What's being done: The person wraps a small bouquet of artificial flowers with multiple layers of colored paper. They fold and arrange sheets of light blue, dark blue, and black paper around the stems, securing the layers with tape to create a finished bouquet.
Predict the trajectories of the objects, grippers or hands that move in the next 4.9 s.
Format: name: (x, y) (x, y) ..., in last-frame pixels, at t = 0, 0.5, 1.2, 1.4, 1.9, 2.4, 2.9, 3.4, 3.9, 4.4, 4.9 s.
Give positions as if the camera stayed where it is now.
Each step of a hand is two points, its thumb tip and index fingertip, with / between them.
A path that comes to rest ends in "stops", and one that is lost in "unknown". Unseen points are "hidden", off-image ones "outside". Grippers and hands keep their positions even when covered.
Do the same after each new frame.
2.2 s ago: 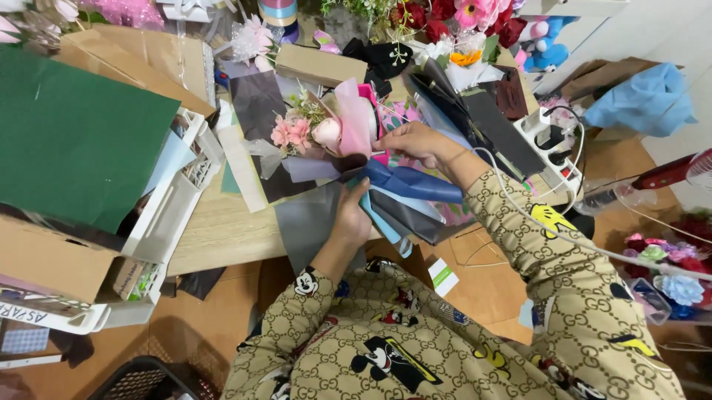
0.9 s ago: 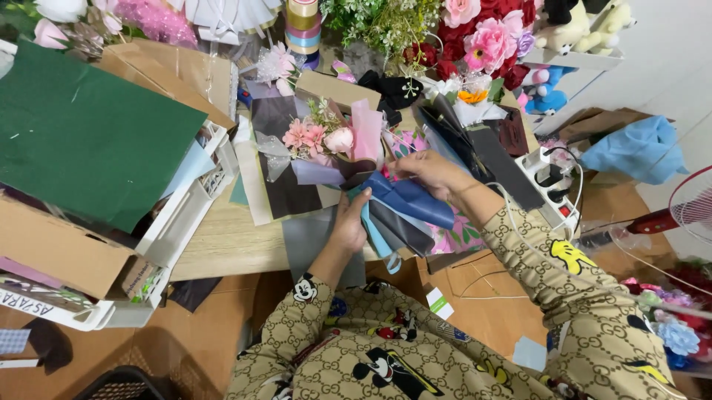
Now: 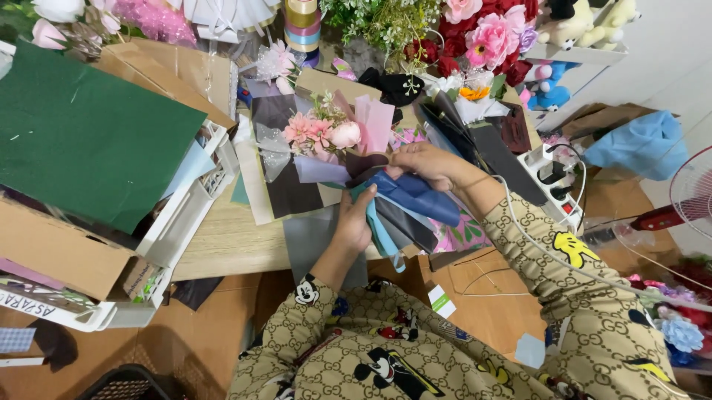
pink flower bouquet wrapped in colored paper: (360, 166) (357, 164) (362, 156) (361, 153) (349, 146) (338, 146) (341, 155) (348, 160) (347, 160) (349, 157) (357, 158)
left hand: (379, 182)/(366, 171) (374, 184)/(360, 171) (382, 168)/(367, 163) (380, 165)/(366, 162) (374, 151)/(365, 155) (360, 154)/(350, 155) (369, 157)/(349, 157) (376, 167)/(366, 173) (371, 171)/(363, 172) (373, 170)/(372, 181) (380, 161)/(373, 174)
right hand: (385, 158)/(389, 164) (393, 159)/(393, 164) (401, 157)/(396, 159) (402, 153)/(399, 157) (394, 123)/(390, 128) (408, 89)/(406, 94) (391, 161)/(396, 166) (381, 177)/(385, 182) (391, 163)/(388, 166) (377, 185)/(380, 188) (375, 193)/(378, 201)

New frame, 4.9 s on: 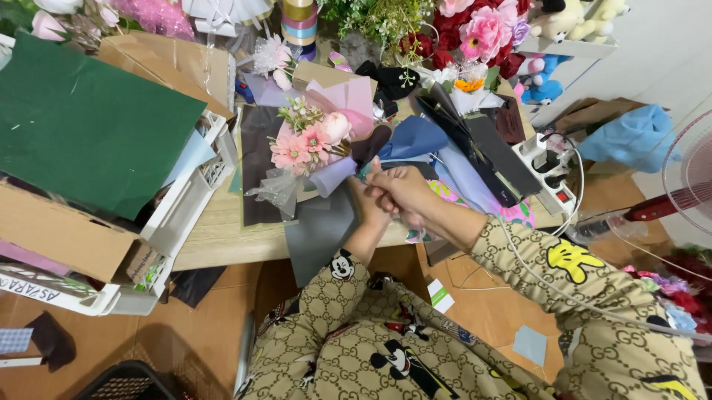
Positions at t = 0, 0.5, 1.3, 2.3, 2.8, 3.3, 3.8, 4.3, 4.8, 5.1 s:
pink flower bouquet wrapped in colored paper: (353, 147) (358, 148) (341, 144) (321, 154) (320, 186) (315, 191) stops
pink tape dispenser: hidden hidden hidden (355, 120) (373, 132) (367, 133) stops
left hand: (375, 149)/(369, 163) (363, 162)/(369, 172) (368, 153)/(352, 150) (338, 169)/(337, 163) (341, 202)/(338, 196) (331, 207)/(325, 196) (328, 214)/(323, 205) (329, 212)/(323, 206) (329, 211)/(324, 202) (329, 211)/(325, 199)
right hand: (370, 180)/(374, 189) (368, 179)/(369, 190) (391, 146)/(397, 139) (360, 166)/(359, 154) (351, 167)/(362, 160) (369, 150)/(368, 155) (362, 163)/(368, 176) (349, 158)/(350, 172) (343, 162)/(348, 173) (345, 165)/(350, 174)

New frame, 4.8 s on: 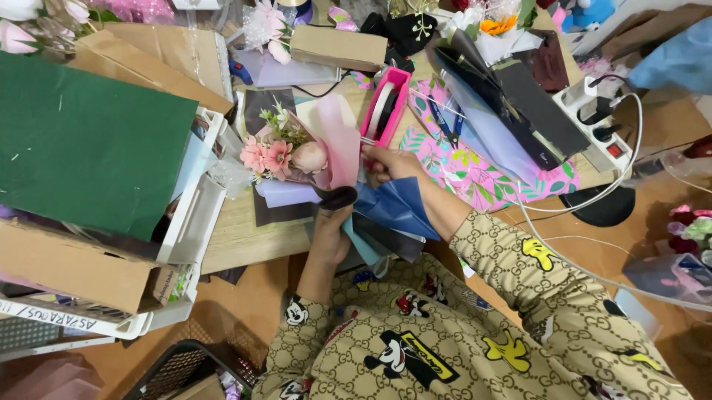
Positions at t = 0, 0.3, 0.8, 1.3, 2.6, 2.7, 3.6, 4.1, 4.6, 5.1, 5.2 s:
pink flower bouquet wrapped in colored paper: (333, 183) (333, 184) (336, 184) (314, 207) (324, 204) (328, 212) (378, 141) (376, 132) stops
left hand: (351, 203)/(345, 194) (352, 203)/(346, 190) (353, 203)/(347, 188) (343, 211)/(335, 193) (319, 267)/(315, 245) (349, 215)/(345, 192) (384, 178)/(379, 154) (386, 161)/(375, 144) (386, 162)/(373, 144) (382, 164)/(374, 145) (383, 163)/(364, 142)
right hand: (361, 150)/(368, 161) (364, 152)/(370, 161) (364, 155)/(370, 161) (388, 157)/(382, 163) (354, 177)/(349, 178) (355, 188)/(350, 185) (410, 142)/(407, 131) outside/(513, 381) (504, 347)/(481, 349) (478, 330)/(452, 333) (450, 213)/(445, 200)

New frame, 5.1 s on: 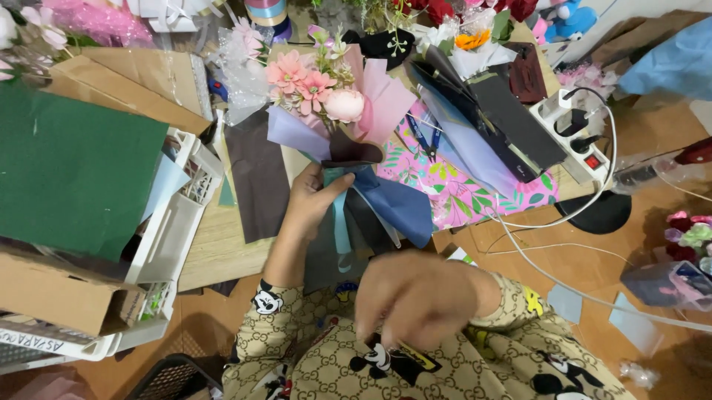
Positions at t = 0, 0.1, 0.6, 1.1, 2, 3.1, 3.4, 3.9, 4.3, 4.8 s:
pink flower bouquet wrapped in colored paper: (346, 147) (347, 146) (383, 147) (393, 153) (393, 149) (398, 150) (386, 140) (381, 134) (380, 126) (376, 130)
smartphone with maroon case: (525, 73) (525, 73) (525, 73) (525, 73) (525, 73) (525, 73) (525, 73) (525, 73) (516, 54) (528, 38)
left hand: (348, 174)/(342, 156) (349, 173)/(333, 153) (373, 182)/(358, 163) (374, 200)/(334, 137) (361, 176)/(330, 139) (377, 190)/(329, 140) (370, 175)/(324, 143) (363, 160)/(335, 135) (364, 151)/(343, 141) (360, 155)/(339, 125)
right hand: (412, 341)/(384, 344) (399, 224)/(397, 210) (373, 183)/(384, 154) (365, 184)/(372, 166) (375, 180)/(385, 157) (385, 187)/(393, 162) (430, 162)/(432, 137) (590, 13)/outside (506, 81)/(524, 66) (527, 57)/(537, 52)

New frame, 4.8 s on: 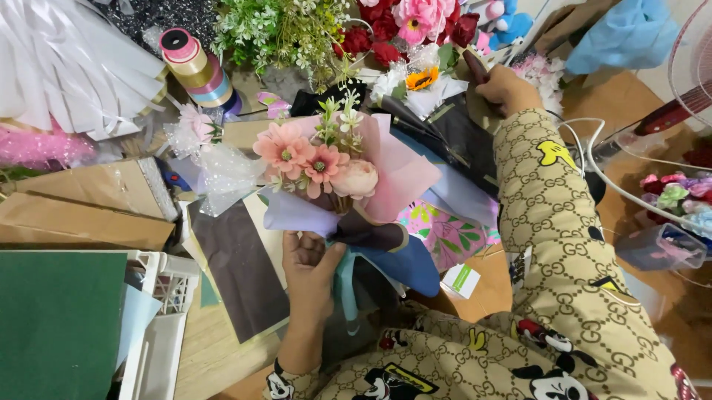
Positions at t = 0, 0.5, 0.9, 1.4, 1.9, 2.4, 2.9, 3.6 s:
pink flower bouquet wrapped in colored paper: (350, 213) (349, 213) (349, 215) (347, 216) (352, 218) (350, 217) (331, 201) (354, 213)
smartphone with maroon case: (478, 76) (482, 80) (479, 86) (476, 85) (478, 81) (477, 82) (478, 90) (478, 90)
left hand: (340, 244)/(311, 216) (339, 246)/(313, 225) (337, 245)/(308, 221) (334, 248)/(305, 225) (338, 247)/(317, 227) (336, 249)/(313, 224) (323, 242)/(290, 219) (338, 255)/(291, 222)
right hand: (481, 90)/(489, 82) (506, 78)/(500, 68) (482, 88)/(501, 87) (464, 100)/(499, 78) (473, 95)/(496, 60) (493, 69)/(493, 61) (489, 43)/(521, 20) (355, 248)/(352, 226)

